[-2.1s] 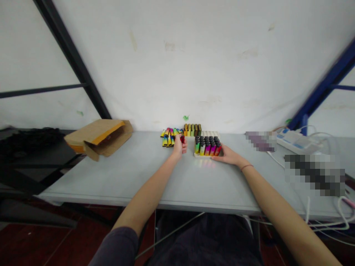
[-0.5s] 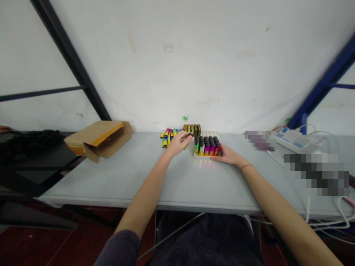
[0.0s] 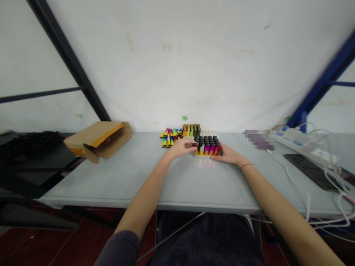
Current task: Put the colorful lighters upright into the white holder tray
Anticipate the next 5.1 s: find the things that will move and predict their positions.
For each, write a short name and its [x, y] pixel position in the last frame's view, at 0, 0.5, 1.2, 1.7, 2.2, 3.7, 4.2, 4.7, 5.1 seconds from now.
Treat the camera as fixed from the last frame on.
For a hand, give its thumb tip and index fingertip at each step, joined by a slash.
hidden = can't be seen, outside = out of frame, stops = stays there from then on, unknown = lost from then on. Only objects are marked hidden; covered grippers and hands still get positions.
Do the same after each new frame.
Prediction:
red and gold lighter: [196, 149] [197, 149] [227, 146] [224, 142] [208, 132] [202, 131] stops
holder tray full of lighters: [207, 148] [207, 148] [239, 146] [234, 142] [216, 131] [210, 130] stops
white holder tray: [210, 134] [210, 134] [209, 135] [206, 150] stops
red and gold lighter: hidden hidden hidden hidden hidden hidden [165, 134] [183, 140] [191, 149]
left hand: [197, 149]/[197, 146] [198, 146]/[196, 144] [217, 144]/[214, 136] [210, 162]/[211, 157] [206, 165]/[210, 160] [168, 131]/[164, 133] [164, 130]/[163, 131] [183, 135]/[186, 139] [190, 139]/[194, 145]
right hand: [211, 157]/[210, 144] [210, 158]/[210, 144] [241, 157]/[240, 144] [235, 152]/[236, 141] [218, 139]/[222, 134] [209, 161]/[209, 148] [208, 161]/[209, 148] [209, 159]/[211, 145] [209, 159]/[212, 145]

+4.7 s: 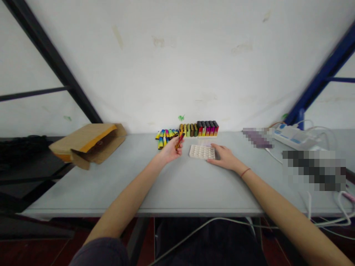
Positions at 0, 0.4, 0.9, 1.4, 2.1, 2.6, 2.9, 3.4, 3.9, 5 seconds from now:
red and gold lighter: [180, 141] [189, 150] [184, 150] [183, 152] [185, 151] [183, 151] [183, 149] [207, 142] [211, 143] [210, 143]
left hand: [180, 136]/[183, 140] [188, 140]/[192, 146] [183, 140]/[186, 151] [181, 146]/[184, 152] [182, 140]/[187, 149] [181, 145]/[183, 152] [181, 140]/[185, 148] [208, 138]/[209, 136] [212, 142]/[213, 139] [175, 133]/[170, 134]

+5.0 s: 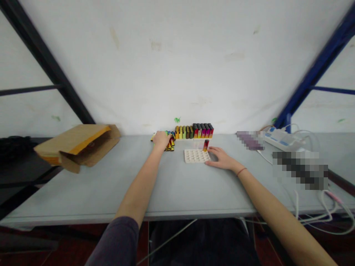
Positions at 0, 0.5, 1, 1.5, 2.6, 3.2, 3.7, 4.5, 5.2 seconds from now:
green and gold lighter: [166, 136] [169, 124] [189, 149] [184, 150] [180, 150] [181, 151] [201, 144] [206, 149] [206, 148]
left hand: [171, 135]/[165, 137] [167, 124]/[169, 127] [192, 146]/[189, 146] [185, 140]/[185, 145] [178, 141]/[181, 153] [180, 143]/[182, 153] [206, 141]/[206, 140] [206, 148]/[209, 145] [179, 146]/[176, 144]

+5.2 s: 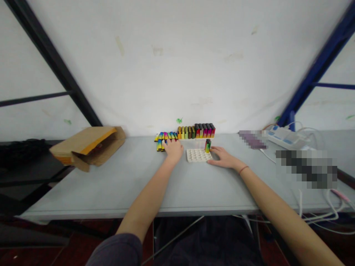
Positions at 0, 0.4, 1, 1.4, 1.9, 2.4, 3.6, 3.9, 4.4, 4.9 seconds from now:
purple and gold lighter: hidden [174, 146] [183, 148] [183, 139] [182, 141] [182, 142] [202, 147] [204, 151] [206, 152] [209, 151]
left hand: [181, 145]/[179, 144] [181, 148]/[180, 147] [184, 149]/[182, 148] [188, 139]/[185, 139] [179, 134]/[183, 143] [178, 137]/[183, 143] [204, 146]/[205, 142] [206, 149]/[207, 145] [207, 151]/[207, 146] [178, 142]/[178, 143]

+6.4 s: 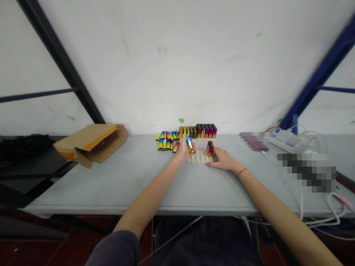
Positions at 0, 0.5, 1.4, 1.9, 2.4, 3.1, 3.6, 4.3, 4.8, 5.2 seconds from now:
blue and gold lighter: [190, 145] [187, 144] [192, 145] [210, 153] stops
silver and gold lighter: hidden hidden hidden hidden hidden hidden hidden [159, 146] [176, 132] [189, 142]
left hand: [187, 135]/[192, 140] [182, 135]/[187, 144] [189, 136]/[196, 142] [212, 153]/[213, 149] [212, 154]/[213, 151] [178, 141]/[180, 141] [166, 142]/[166, 143] [166, 145]/[165, 143] [178, 133]/[178, 130] [194, 137]/[189, 136]

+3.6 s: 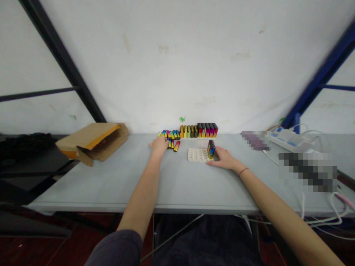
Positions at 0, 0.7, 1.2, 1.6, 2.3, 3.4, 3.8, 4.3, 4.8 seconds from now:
silver and gold lighter: hidden [160, 145] [176, 131] [189, 141] [190, 142] [185, 142] [194, 143] [209, 154] [212, 156]
left hand: [167, 141]/[167, 142] [166, 143]/[165, 142] [179, 132]/[178, 129] [195, 136]/[190, 135] [188, 131]/[193, 141] [183, 134]/[187, 143] [199, 137]/[197, 140] [213, 153]/[213, 151] [215, 156]/[214, 150]

